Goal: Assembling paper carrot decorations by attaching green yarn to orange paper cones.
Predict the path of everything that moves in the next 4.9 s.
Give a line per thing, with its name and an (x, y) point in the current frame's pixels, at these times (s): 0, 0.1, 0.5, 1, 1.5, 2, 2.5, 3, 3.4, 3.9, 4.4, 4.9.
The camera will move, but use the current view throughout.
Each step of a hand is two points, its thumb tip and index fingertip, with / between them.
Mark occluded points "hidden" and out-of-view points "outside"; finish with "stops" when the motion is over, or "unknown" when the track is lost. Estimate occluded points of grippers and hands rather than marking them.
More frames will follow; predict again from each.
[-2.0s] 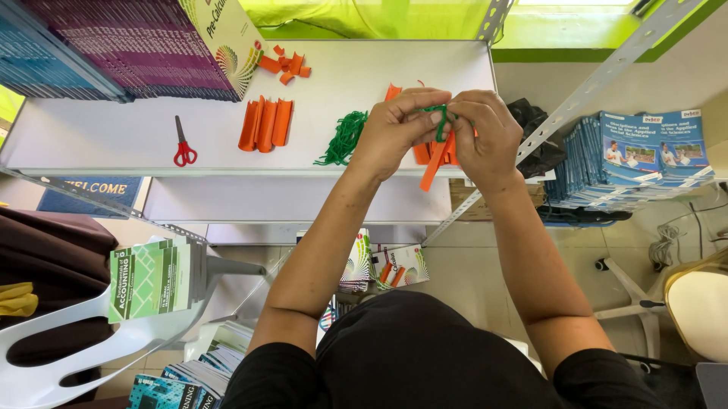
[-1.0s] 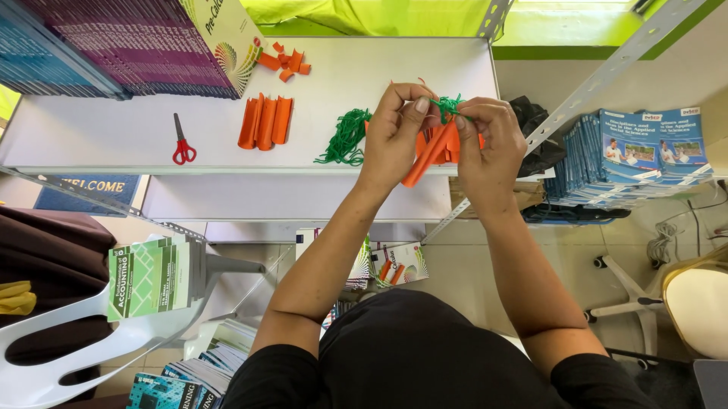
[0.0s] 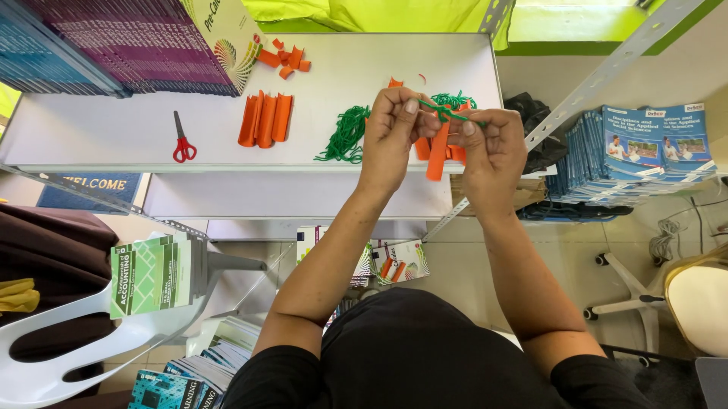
orange paper carrot with green yarn tie: (438, 150) (438, 152) (436, 151) (441, 148) (443, 148) (442, 149) (428, 156) (439, 153) (439, 156) (439, 160) (441, 165) (446, 168)
left hand: (411, 102)/(419, 99) (408, 101)/(415, 98) (407, 104)/(414, 104) (407, 107)/(414, 104) (397, 100)/(403, 100) (398, 94)/(405, 92) (401, 92)/(412, 90) (418, 150)/(417, 129) (420, 124)/(423, 116) (423, 121)/(423, 122) (418, 117)/(422, 115) (421, 118)/(429, 113)
right hand: (468, 121)/(473, 116) (471, 120)/(476, 116) (472, 122)/(479, 117) (478, 122)/(485, 117) (487, 120)/(492, 115) (463, 141)/(474, 114) (427, 149)/(447, 108) (445, 137)/(452, 116) (441, 143)/(442, 129) (440, 147)/(437, 131) (433, 149)/(434, 130) (437, 134)/(430, 127)

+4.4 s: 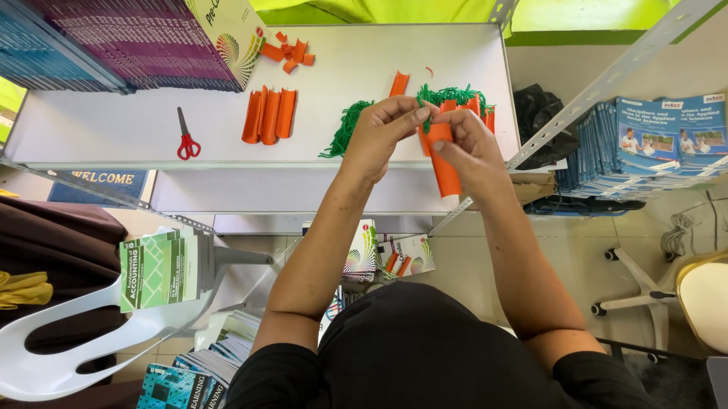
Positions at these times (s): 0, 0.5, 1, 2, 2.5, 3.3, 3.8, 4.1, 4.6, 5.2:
orange paper carrot with green yarn tie: (445, 159) (450, 163) (436, 150) (428, 137) (424, 133) (384, 95) (423, 121) stops
left hand: (422, 110)/(426, 108) (425, 112)/(433, 106) (423, 104)/(428, 97) (426, 128)/(413, 122) (413, 120)/(407, 119) (417, 116)/(414, 107) (418, 117)/(412, 113) (425, 124)/(420, 117) (421, 113)/(422, 105) (422, 118)/(422, 108)
right hand: (437, 143)/(438, 124) (440, 128)/(434, 121) (445, 124)/(435, 113) (428, 127)/(433, 120) (434, 120)/(425, 104) (435, 112)/(432, 111) (438, 111)/(435, 110) (442, 105)/(439, 107) (444, 104)/(442, 106) (447, 110)/(444, 110)

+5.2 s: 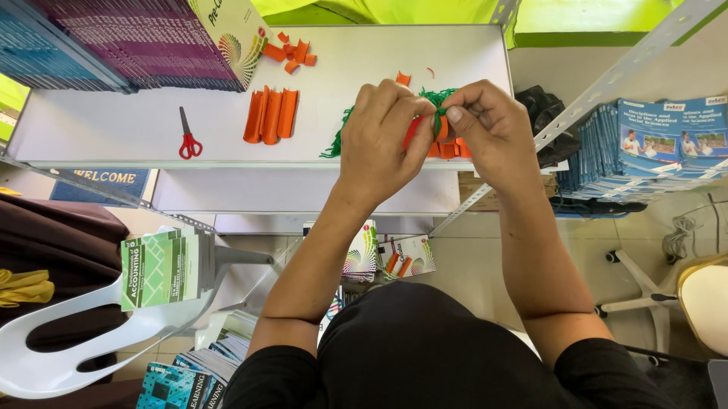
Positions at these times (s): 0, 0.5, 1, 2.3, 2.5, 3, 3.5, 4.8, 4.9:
orange paper carrot with green yarn tie: (423, 125) (424, 125) (438, 133) (435, 127) (438, 146) (444, 153) (451, 141) (446, 161) (436, 146)
left hand: (425, 118)/(425, 107) (425, 118)/(423, 109) (433, 120)/(428, 112) (414, 100)/(417, 84) (422, 104)/(421, 100) (426, 100)/(425, 113) (421, 102)/(433, 106) (428, 107)/(423, 86) (429, 106)/(427, 88)
right hand: (450, 109)/(447, 109) (450, 115)/(447, 110) (453, 115)/(447, 114) (431, 137)/(453, 103) (435, 128)/(442, 113) (435, 136)/(438, 120) (439, 129)/(443, 114) (438, 129)/(436, 122) (443, 125)/(438, 113)

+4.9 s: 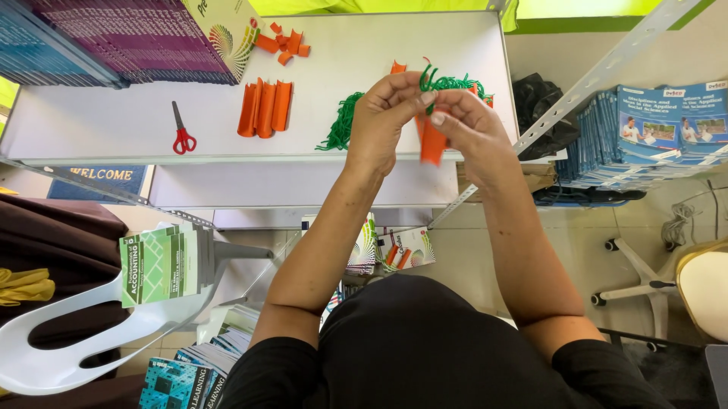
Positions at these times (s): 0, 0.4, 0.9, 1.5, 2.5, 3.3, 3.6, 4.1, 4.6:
orange paper carrot with green yarn tie: (432, 136) (427, 139) (427, 139) (425, 143) (438, 125) (446, 120) (447, 114) stops
left hand: (425, 95)/(423, 77) (431, 99)/(425, 73) (430, 104)/(422, 71) (431, 99)/(422, 60) (444, 87)/(426, 56) (401, 91)/(387, 78) (380, 96)/(368, 84) (371, 108)/(370, 103) (364, 111)/(365, 105)
right hand: (439, 114)/(434, 103) (446, 99)/(438, 102) (453, 92)/(445, 96) (446, 96)/(443, 105) (449, 112)/(458, 93) (452, 103)/(453, 87) (449, 92)/(446, 76) (403, 108)/(407, 101) (383, 123)/(394, 113)

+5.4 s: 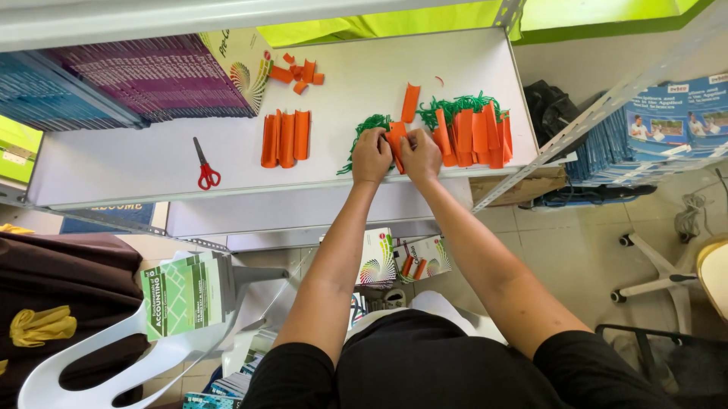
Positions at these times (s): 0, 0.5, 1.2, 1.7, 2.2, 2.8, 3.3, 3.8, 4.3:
green yarn strand: hidden hidden hidden hidden (383, 134) (395, 129) (392, 108) (396, 109) (394, 115)
left hand: (382, 139)/(384, 132) (376, 134)/(376, 125) (382, 176)/(384, 171) (377, 133)/(379, 137) (375, 127)/(377, 131) (369, 146)/(373, 140) (375, 143)/(371, 124) (380, 125)/(384, 124) (385, 143)/(389, 142)
right hand: (401, 137)/(409, 138) (404, 135)/(412, 140) (399, 136)/(407, 139) (399, 135)/(401, 122) (388, 134)/(390, 138) (407, 114)/(404, 120) (402, 109)/(403, 113) (410, 100)/(410, 107) (408, 95)/(408, 99)

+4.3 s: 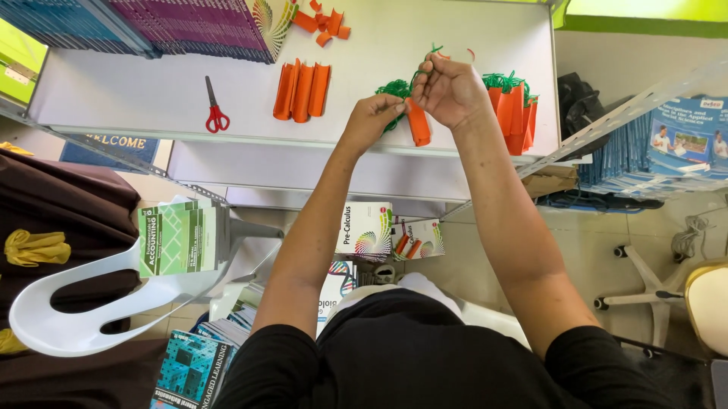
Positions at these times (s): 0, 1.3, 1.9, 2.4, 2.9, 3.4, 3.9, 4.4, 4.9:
green yarn strand: (416, 75) (468, 119) (458, 113) (451, 119) (454, 129) (452, 130) (467, 110) (463, 126) (464, 130)
left hand: (401, 105)/(406, 105) (445, 102)/(456, 99) (443, 112)/(448, 95) (442, 101)/(445, 92) (458, 108)/(461, 95) (457, 102)/(458, 100) (459, 107)/(463, 98) (452, 119)/(455, 112) (454, 121)/(460, 117)
right hand: (436, 54)/(435, 58) (480, 117)/(480, 120) (470, 104)/(469, 106) (459, 109)/(466, 107) (461, 116)/(468, 112) (468, 119)/(459, 105) (474, 102)/(471, 110) (466, 121)/(458, 125) (466, 124)/(464, 128)

